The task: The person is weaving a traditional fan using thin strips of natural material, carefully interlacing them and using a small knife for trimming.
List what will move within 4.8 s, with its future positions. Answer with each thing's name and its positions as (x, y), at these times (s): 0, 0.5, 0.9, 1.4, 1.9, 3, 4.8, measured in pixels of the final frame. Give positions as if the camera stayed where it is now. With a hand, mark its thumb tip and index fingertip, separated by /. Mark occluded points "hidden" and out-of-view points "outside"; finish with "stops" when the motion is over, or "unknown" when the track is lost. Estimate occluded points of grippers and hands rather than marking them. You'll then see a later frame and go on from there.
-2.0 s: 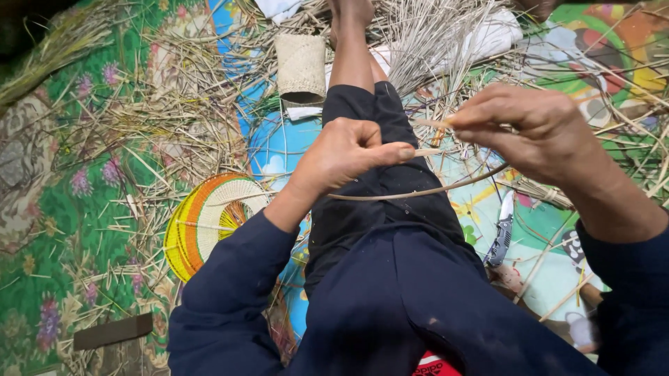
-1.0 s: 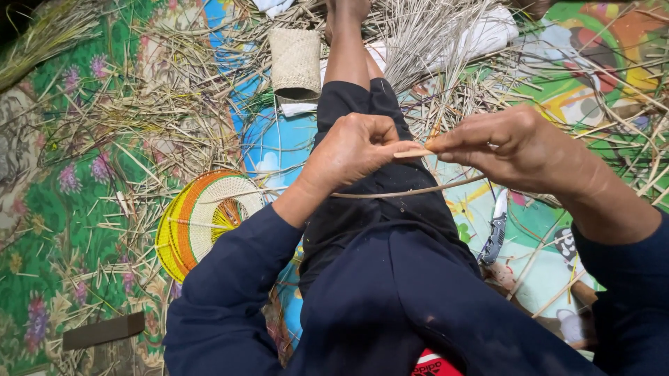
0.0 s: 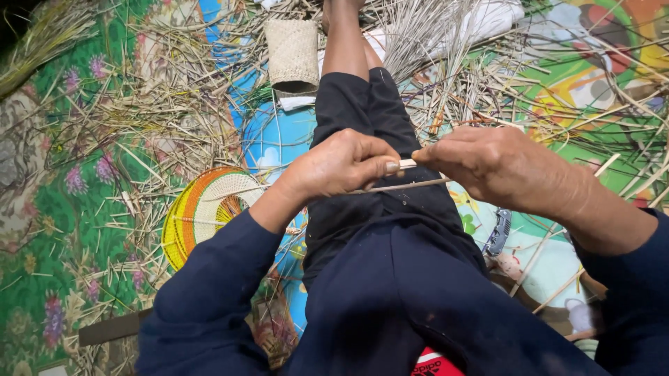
long flexible rattan strip: (392, 187) (406, 86) (359, 76) (353, 86) (361, 80) (369, 78) (425, 197)
left hand: (391, 169)/(395, 177) (391, 205)/(406, 182) (375, 205)/(376, 197) (375, 210)/(375, 207) (377, 210)/(375, 204) (373, 217)/(376, 203) (110, 265)/(106, 255)
right hand: (439, 170)/(424, 159) (438, 208)/(424, 182) (398, 203)/(379, 192) (390, 210)/(378, 207) (386, 210)/(388, 213) (388, 206)/(379, 200) (658, 135)/(645, 135)

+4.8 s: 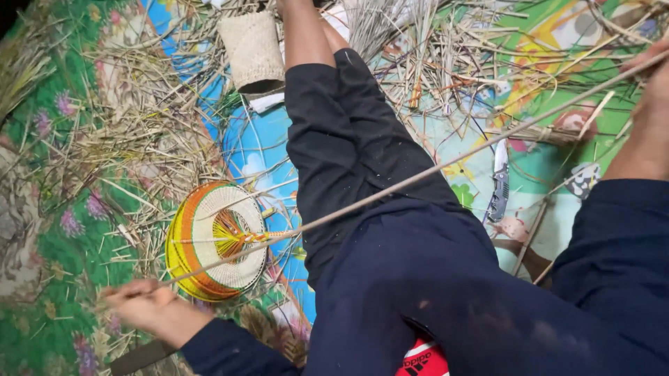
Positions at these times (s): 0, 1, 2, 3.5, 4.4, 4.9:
long flexible rattan strip: (387, 191) (413, 154) stops
small knife with dark patterned handle: (500, 183) (500, 183) (500, 183) (500, 183) (500, 183) (494, 170)
straw bundle with orange woven handle: (421, 57) (430, 45) (328, 153) (127, 196) (171, 201) (171, 201)
thin pale binding strip: hidden hidden hidden hidden (372, 176) (304, 115)
left hand: (108, 300)/(101, 291) (174, 233)/(159, 232) (296, 194)/(306, 193) (207, 191)/(171, 183) (326, 207)/(325, 202) (295, 199)/(297, 192)
right hand: (658, 55)/(644, 57) (428, 79)/(428, 79) (444, 179)/(432, 179) (593, 117)/(588, 88) (515, 111)/(508, 107) (493, 163)/(505, 159)

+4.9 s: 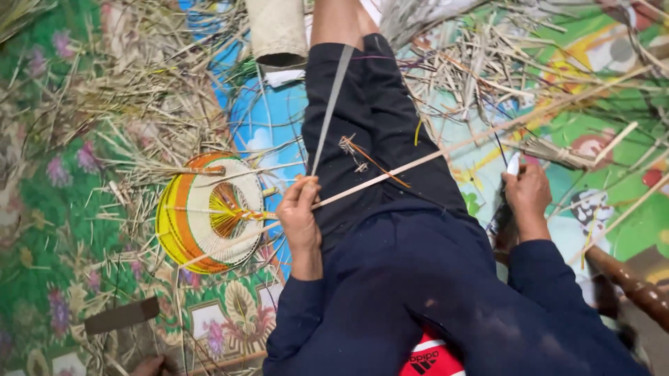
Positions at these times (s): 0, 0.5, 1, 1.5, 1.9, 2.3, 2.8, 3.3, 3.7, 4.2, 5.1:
small knife with dark patterned handle: (510, 183) (514, 199) (531, 197) (526, 197) (532, 164) (509, 160) (400, 172) (398, 185) (444, 185) (501, 175) (389, 179)
thin pale binding strip: (333, 99) (341, 96) (348, 91) (359, 99) (352, 99) (361, 93) (436, 102) (434, 128) (434, 151) (370, 160) (358, 181)
left hand: (311, 186)/(314, 179) (317, 180)/(319, 175) (317, 180)/(320, 175) (322, 182)/(325, 177) (319, 183)/(321, 178) (324, 181)/(327, 175) (369, 180)/(367, 176) (380, 189)/(379, 184) (348, 179)/(348, 178) (253, 173)/(254, 172) (341, 183)/(339, 181)
right hand: (508, 176)/(521, 174) (536, 176)/(540, 173) (547, 175)/(567, 164) (545, 172)/(548, 163) (556, 150)/(555, 150) (522, 151)/(517, 150) (385, 178)/(388, 173) (384, 187)/(386, 193) (422, 165)/(420, 175) (482, 145)/(483, 162) (384, 184)/(380, 156)

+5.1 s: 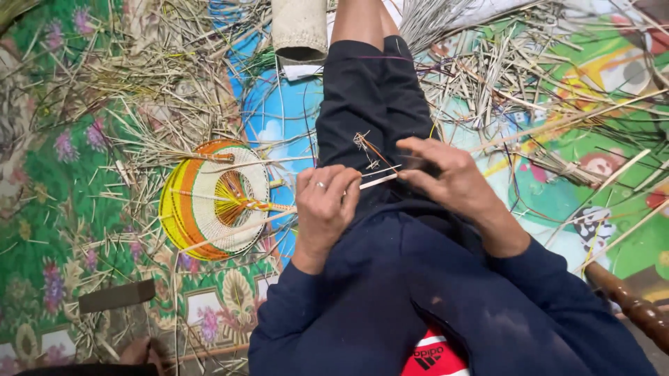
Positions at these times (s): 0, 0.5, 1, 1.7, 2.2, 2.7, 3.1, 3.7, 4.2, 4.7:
long flexible rattan strip: (465, 153) (465, 153) (465, 153) (465, 153) (465, 153) (465, 153) (465, 153) (465, 153) (446, 155) (399, 165)
small knife with dark patterned handle: (420, 165) (448, 178) (457, 174) (411, 197) (449, 213) (653, 193) (503, 214) stops
thin pale binding strip: (376, 172) (419, 177) (398, 140) (424, 162) (392, 186) (287, 127) (388, 151) (365, 269) (380, 276) (347, 304)
left hand: (360, 173)/(358, 171) (396, 187)/(399, 157) (361, 174)/(362, 169) (392, 199)/(397, 196) (346, 188)/(351, 186) (191, 181)/(195, 181) (334, 194)/(340, 189) (360, 229)/(366, 224) (363, 234)/(367, 232) (276, 232)/(278, 225)
right hand: (402, 177)/(401, 148) (412, 181)/(411, 175) (447, 143)/(447, 135) (398, 189)/(400, 202) (430, 177)/(433, 199) outside (501, 188)/(507, 193) (490, 168)/(498, 158) (510, 136)/(512, 144) (543, 122)/(542, 120)

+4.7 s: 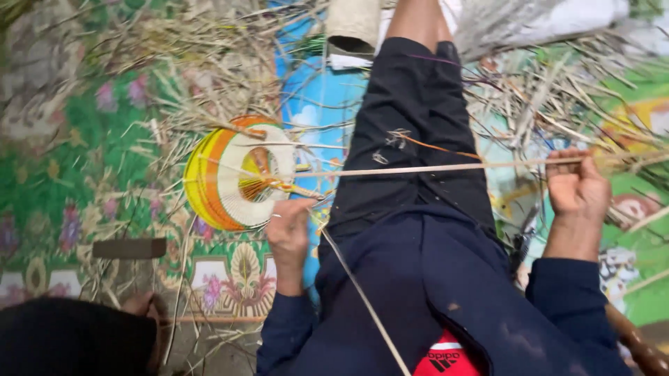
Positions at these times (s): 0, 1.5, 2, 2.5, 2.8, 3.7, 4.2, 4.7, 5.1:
long flexible rattan strip: (439, 168) (379, 184) (403, 180) hidden hidden (493, 257) (516, 250) (538, 246) (546, 229)
left hand: (307, 210)/(310, 203) (124, 216)/(111, 212) (100, 199)/(86, 190) (328, 138)/(346, 134) (423, 157)/(414, 157) (454, 180)/(432, 182) (465, 189)/(448, 190) (470, 193)/(461, 197) (473, 220)/(474, 216)

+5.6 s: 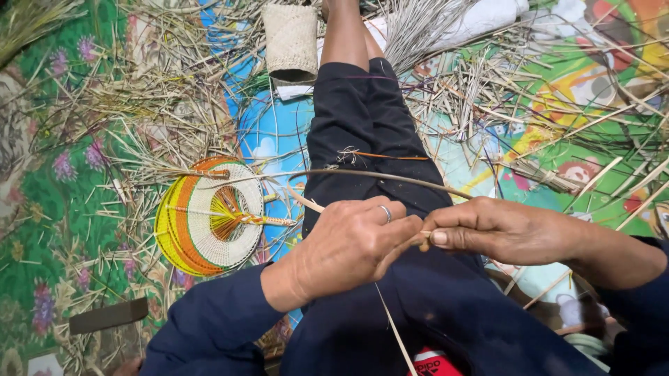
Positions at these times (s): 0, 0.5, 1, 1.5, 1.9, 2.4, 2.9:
long flexible rattan strip: (350, 172) (313, 115) (299, 74) (319, 30) (313, 28) (313, 15) (393, 41)
thin pale binding strip: (384, 303) (381, 292) (386, 292) (382, 285) (370, 285) (363, 276) (369, 241)
left hand: (411, 235)/(416, 227) (402, 216)/(403, 210) (389, 199)/(393, 184) (351, 183)/(370, 192) (331, 176)/(347, 186) (281, 169)/(296, 176) (291, 162)/(305, 169)
right hand: (439, 237)/(435, 257) (420, 224)/(405, 231) (405, 203)/(392, 200) (368, 203)/(358, 211) (349, 198)/(345, 210) (360, 201)/(355, 180) (456, 334)/(448, 355)

